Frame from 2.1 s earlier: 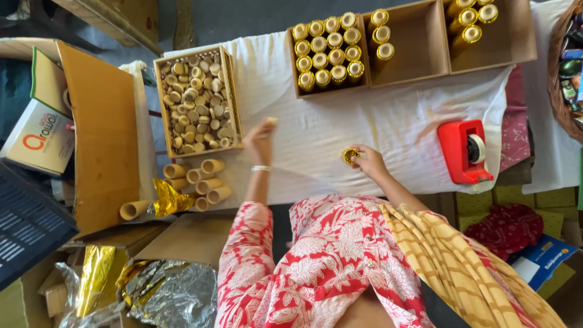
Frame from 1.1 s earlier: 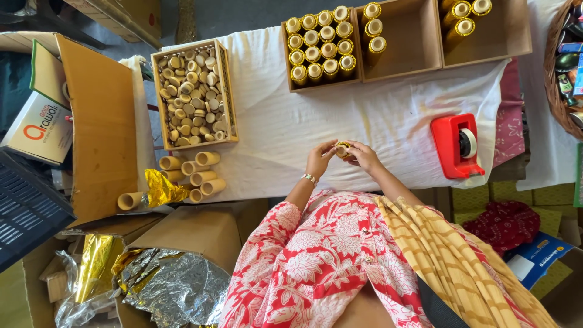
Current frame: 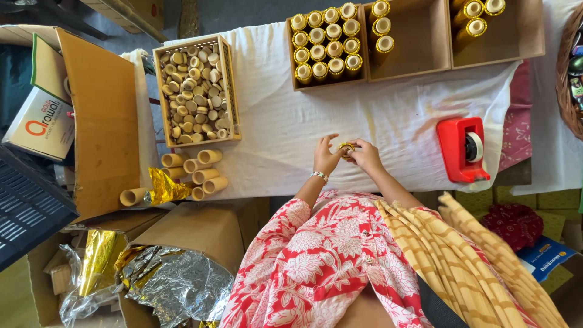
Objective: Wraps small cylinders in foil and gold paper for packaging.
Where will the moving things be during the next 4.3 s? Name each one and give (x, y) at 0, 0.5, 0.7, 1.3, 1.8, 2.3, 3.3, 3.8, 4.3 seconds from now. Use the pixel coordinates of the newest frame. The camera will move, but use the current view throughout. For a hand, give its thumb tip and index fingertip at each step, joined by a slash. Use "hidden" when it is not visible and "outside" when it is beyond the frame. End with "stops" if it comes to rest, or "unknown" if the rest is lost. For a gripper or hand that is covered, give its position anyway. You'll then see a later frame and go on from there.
left hand: (345, 150)/(336, 134) (345, 148)/(335, 133) (345, 148)/(334, 134) (344, 149)/(336, 137) (345, 149)/(334, 136) (346, 150)/(337, 140) (319, 162)/(317, 158) stops
right hand: (348, 151)/(347, 143) (348, 150)/(348, 142) (349, 148)/(347, 141) (351, 145)/(346, 140) (349, 146)/(345, 141) (351, 147)/(348, 141) (343, 147)/(349, 143) (344, 147)/(351, 141) (339, 163)/(351, 137)

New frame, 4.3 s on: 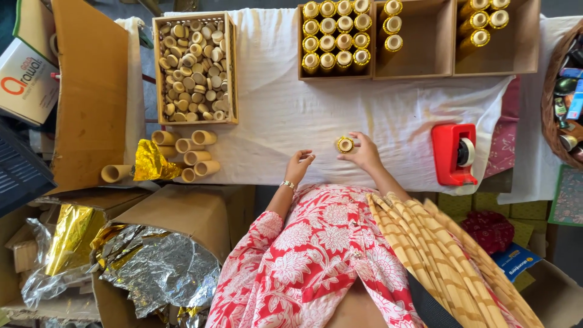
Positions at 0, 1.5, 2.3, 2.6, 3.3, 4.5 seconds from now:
gold foil-wrapped cylinder: (344, 145) (394, 56) (394, 51) (385, 56) stops
round wooden cap: (345, 144) (395, 54) (395, 48) (386, 53) stops
left hand: (313, 156)/(312, 151) (299, 154)/(297, 149) (297, 156)/(294, 152) (296, 156)/(294, 153) (301, 156)/(298, 152) (220, 188)/(195, 183)
right hand: (336, 158)/(350, 133) (385, 62)/(400, 49) (383, 57)/(402, 41) (373, 59)/(416, 34) (367, 158)/(369, 138) (363, 166)/(365, 150)

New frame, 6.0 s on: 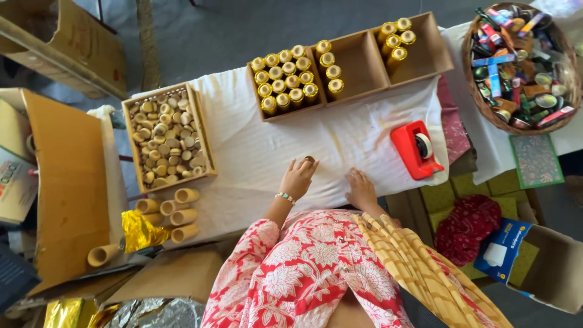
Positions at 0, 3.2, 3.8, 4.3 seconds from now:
gold and silver foil sheet: hidden hidden (278, 170) (309, 184)
right hand: (347, 193)/(347, 175) (342, 189)/(343, 177) (319, 162)/(315, 141) (324, 159)/(309, 159)

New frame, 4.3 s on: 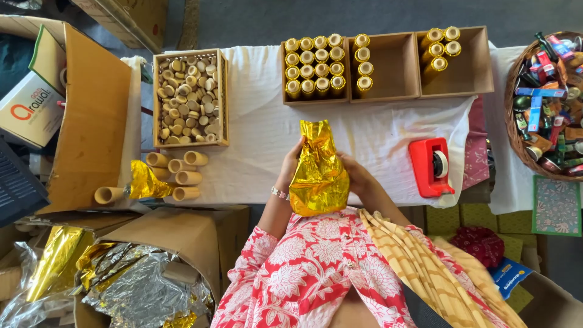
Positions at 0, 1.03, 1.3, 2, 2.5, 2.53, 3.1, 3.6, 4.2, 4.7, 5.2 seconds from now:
bare cardboard tube: hidden hidden hidden hidden hidden hidden hidden hidden (318, 151) (359, 149) (364, 154)
gold and silver foil sheet: (318, 173) (328, 159) (327, 153) (326, 161) (323, 152) (323, 153) (325, 157) (316, 158) (231, 137) (310, 164) (324, 157)
left hand: (303, 138)/(320, 138) (282, 148)/(284, 139) (283, 148)/(284, 137) (280, 148)/(277, 133) (282, 155)/(275, 133) (281, 154)/(277, 134) (285, 159)/(289, 138) (285, 159)/(266, 137) (243, 156)/(244, 141) (327, 161)/(326, 148) (340, 182)/(338, 181)
right hand: (338, 152)/(323, 148) (362, 146)/(365, 132) (362, 152)/(362, 131) (358, 154)/(355, 132) (359, 156)/(356, 132) (359, 156)/(356, 132) (361, 156)/(358, 133) (348, 156)/(346, 132) (313, 166)/(314, 142) (365, 149)/(366, 147) (370, 158)/(362, 148)

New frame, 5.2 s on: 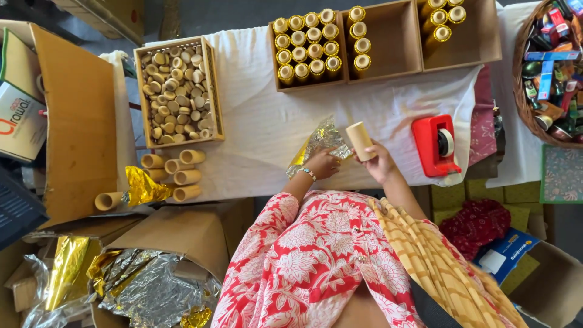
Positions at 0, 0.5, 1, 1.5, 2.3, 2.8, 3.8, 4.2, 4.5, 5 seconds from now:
bare cardboard tube: (361, 141) (343, 153) (356, 147) (349, 150) (345, 150) (346, 147) (344, 149) (324, 156) (320, 160) (318, 161)
gold and silver foil sheet: (321, 146) (317, 142) (316, 143) (320, 143) (319, 143) (319, 143) (336, 132) stops
left hand: (338, 171)/(337, 169) (323, 167)/(324, 163) (308, 174)/(301, 149) (311, 178)/(309, 153) (307, 173)/(313, 160) (309, 175)/(314, 158) (308, 166)/(311, 145) (304, 168)/(310, 141) (304, 171)/(310, 141) (308, 180)/(312, 155)
right hand: (367, 147)/(359, 136) (346, 155)/(344, 154) (358, 151)/(353, 148) (355, 150)/(346, 154) (349, 159)/(352, 146) (348, 158)/(356, 143) (348, 163)/(354, 143) (333, 165)/(328, 148) (329, 168)/(324, 151) (329, 170)/(323, 153)

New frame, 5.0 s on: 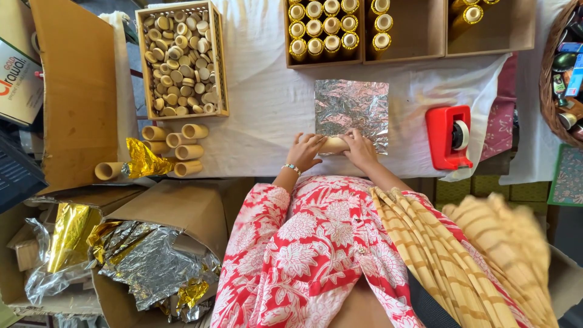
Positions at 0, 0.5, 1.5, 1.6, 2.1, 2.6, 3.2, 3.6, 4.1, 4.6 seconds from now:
left hand: (320, 163)/(326, 138) (318, 157)/(328, 138) (319, 162)/(323, 133) (319, 161)/(325, 136) (319, 157)/(326, 138) (318, 150)/(325, 137) (321, 152)/(325, 136) stops

